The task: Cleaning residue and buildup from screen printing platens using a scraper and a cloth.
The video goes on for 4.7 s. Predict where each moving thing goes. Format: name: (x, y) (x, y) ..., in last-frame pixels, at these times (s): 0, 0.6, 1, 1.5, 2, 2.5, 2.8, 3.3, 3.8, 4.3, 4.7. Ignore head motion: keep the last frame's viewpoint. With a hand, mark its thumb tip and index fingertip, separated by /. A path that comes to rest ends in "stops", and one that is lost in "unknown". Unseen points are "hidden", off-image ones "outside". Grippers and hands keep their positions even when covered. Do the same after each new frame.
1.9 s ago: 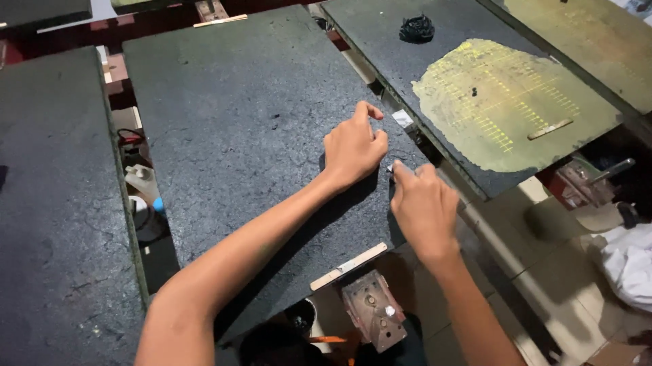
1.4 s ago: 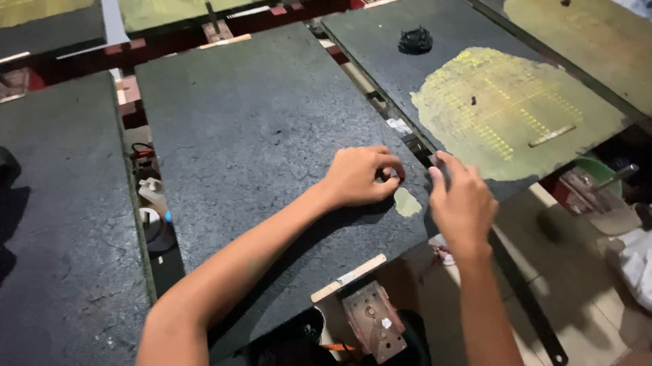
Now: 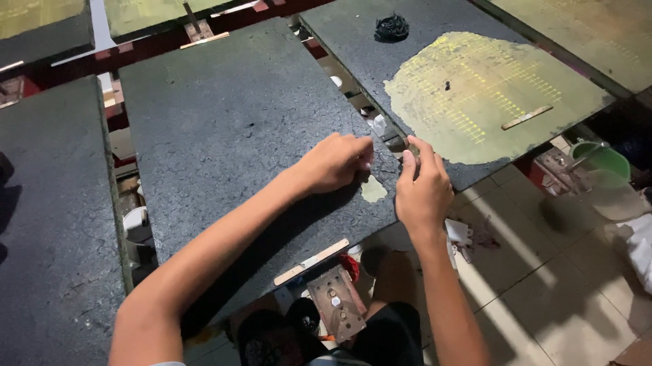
long steel ruler: (446, 244) (445, 247) (447, 246) (428, 161) (408, 338) (439, 330) (486, 257) (510, 220) (498, 224) (494, 236) (505, 247)
left hand: (366, 164)/(365, 157) (368, 179)/(374, 151) (364, 177)/(383, 145) (360, 173)/(358, 162) (360, 170)/(343, 173) (371, 183)/(360, 166) (357, 162)/(367, 161) (360, 161)/(378, 151) (358, 163)/(360, 150) (350, 152)/(353, 138) (355, 137)/(347, 132)
right hand: (408, 153)/(410, 140) (413, 152)/(412, 140) (412, 151)/(413, 139) (427, 156)/(430, 137) (429, 291)/(450, 269) (449, 312)/(434, 277) (440, 243)/(427, 216) (434, 212)/(432, 196) (452, 220)/(410, 193) (436, 227)/(404, 195) (467, 235)/(449, 198)

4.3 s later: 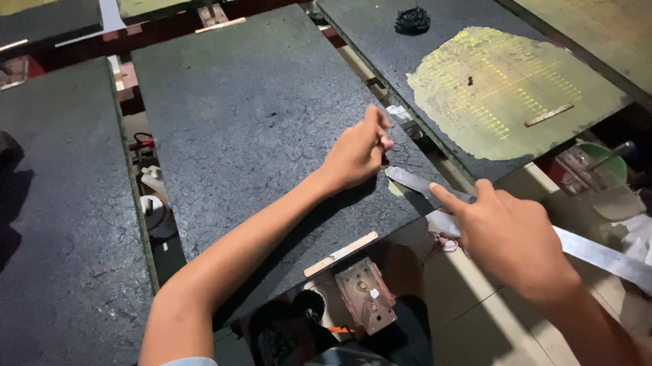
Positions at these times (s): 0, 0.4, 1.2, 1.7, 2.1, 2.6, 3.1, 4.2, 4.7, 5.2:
long steel ruler: (530, 232) (541, 242) (527, 331) (493, 312) (469, 312) (511, 307) (529, 316) (530, 325) (454, 318) (430, 316)
left hand: (379, 145)/(384, 130) (390, 129)/(381, 124) (258, 77)/(268, 69) (254, 100)/(272, 79) (286, 98)/(273, 87) (388, 162)/(393, 161) (397, 174)/(399, 174) (410, 185)/(418, 177) (415, 179)/(438, 170) (418, 173)/(424, 161)
right hand: (469, 222)/(435, 189) (501, 230)/(483, 193) (499, 309)/(490, 280) (480, 295)/(479, 263) (456, 285)/(467, 248) (520, 248)/(478, 200) (552, 263)/(481, 230) (470, 263)/(464, 219) (413, 242)/(420, 215) (403, 224)/(415, 205)

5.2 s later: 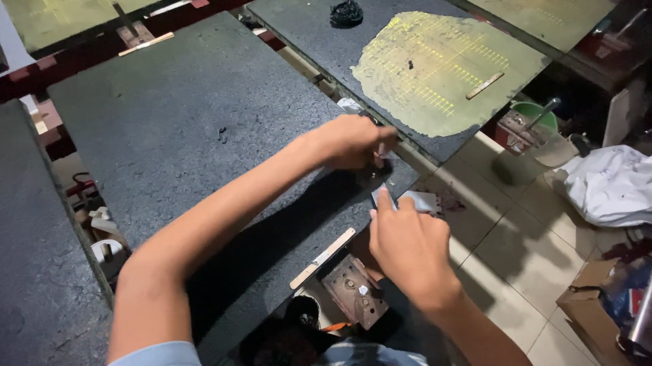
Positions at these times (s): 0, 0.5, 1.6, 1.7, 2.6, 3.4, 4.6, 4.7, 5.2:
long steel ruler: (418, 295) (410, 294) (399, 306) (401, 305) (396, 301) (405, 296) (398, 286) (400, 285) (397, 277)
left hand: (380, 160)/(384, 148) (379, 171)/(378, 164) (379, 174)/(384, 151) (379, 174)/(383, 150) (383, 159)/(383, 142) (376, 170)/(372, 154) (371, 151)/(374, 146) (362, 133)/(360, 127) (322, 107)/(334, 94)
right hand: (375, 214)/(384, 192) (375, 219)/(383, 196) (374, 206)/(383, 189) (373, 206)/(384, 187) (369, 200)/(381, 181) (371, 218)/(378, 193) (368, 201)/(378, 186) (367, 209)/(376, 189) (364, 197)/(371, 176)

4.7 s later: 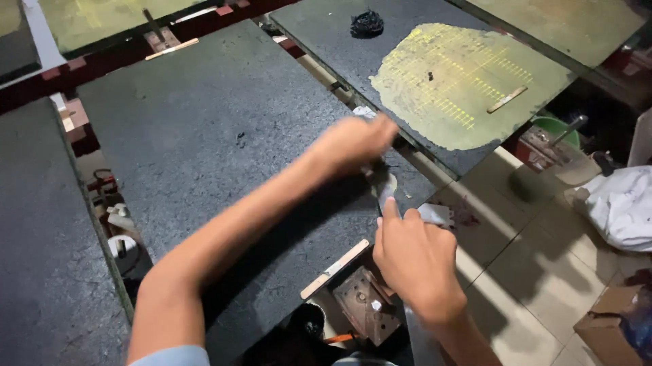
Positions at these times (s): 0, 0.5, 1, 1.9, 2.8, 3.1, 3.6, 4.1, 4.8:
long steel ruler: (414, 305) (410, 296) (427, 300) (426, 301) (440, 294) (434, 290) (426, 287) (415, 287) (438, 296)
left hand: (380, 145)/(378, 139) (341, 118)/(354, 106) (297, 70)/(293, 88) (256, 121)/(246, 124) (240, 129)/(239, 123) (244, 129)/(239, 123) (254, 127)/(242, 128) (326, 140)/(321, 143) (357, 167)/(357, 164)
right hand: (382, 224)/(392, 204) (380, 211)/(387, 190) (388, 213)/(393, 213) (378, 186)/(391, 210) (383, 199)/(384, 185) (376, 189)/(380, 187) (373, 180)/(377, 177) (375, 181)/(377, 180) (374, 195)/(380, 180)

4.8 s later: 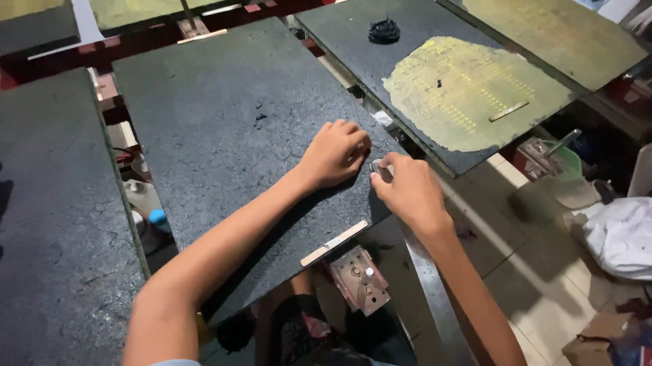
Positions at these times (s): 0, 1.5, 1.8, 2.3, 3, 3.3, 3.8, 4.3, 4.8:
long steel ruler: (426, 272) (433, 253) (452, 243) (463, 233) (465, 217) (459, 226) (461, 228) (455, 236) (425, 232)
left hand: (362, 153)/(362, 150) (357, 150)/(354, 147) (358, 149)/(354, 146) (357, 147)/(356, 144) stops
right hand: (376, 176)/(382, 165) (382, 178)/(387, 159) (395, 179)/(388, 159) (392, 177)/(384, 169) (391, 167)/(382, 164) (388, 172)/(377, 165) (398, 169)/(386, 148) (392, 166)/(380, 164) (387, 158)/(384, 141)

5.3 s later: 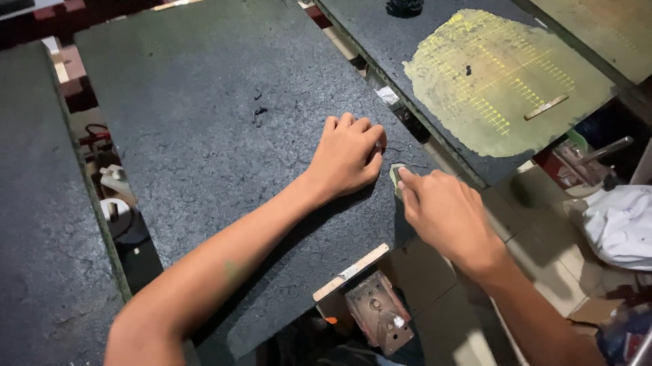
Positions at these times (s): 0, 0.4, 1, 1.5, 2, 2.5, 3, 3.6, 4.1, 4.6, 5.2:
long steel ruler: (469, 285) (432, 281) (418, 278) (411, 279) (523, 272) (466, 242) (466, 243) (467, 239) (470, 239) (471, 240) (473, 244)
left hand: (375, 153)/(375, 148) (377, 157)/(379, 150) (379, 156)/(378, 152) (376, 158)/(376, 152) (395, 161)/(395, 157) (412, 163)/(413, 165) (406, 163)/(409, 151) (428, 140)/(430, 131) (404, 165)/(402, 156) (396, 154)/(401, 147) (434, 159)/(412, 144)
right hand: (408, 187)/(399, 181) (400, 184)/(399, 168) (399, 181)/(400, 163) (395, 180)/(397, 162) (504, 152)/(503, 127) (485, 151)/(486, 129) (490, 150)/(493, 128) (495, 150)/(495, 127) stops

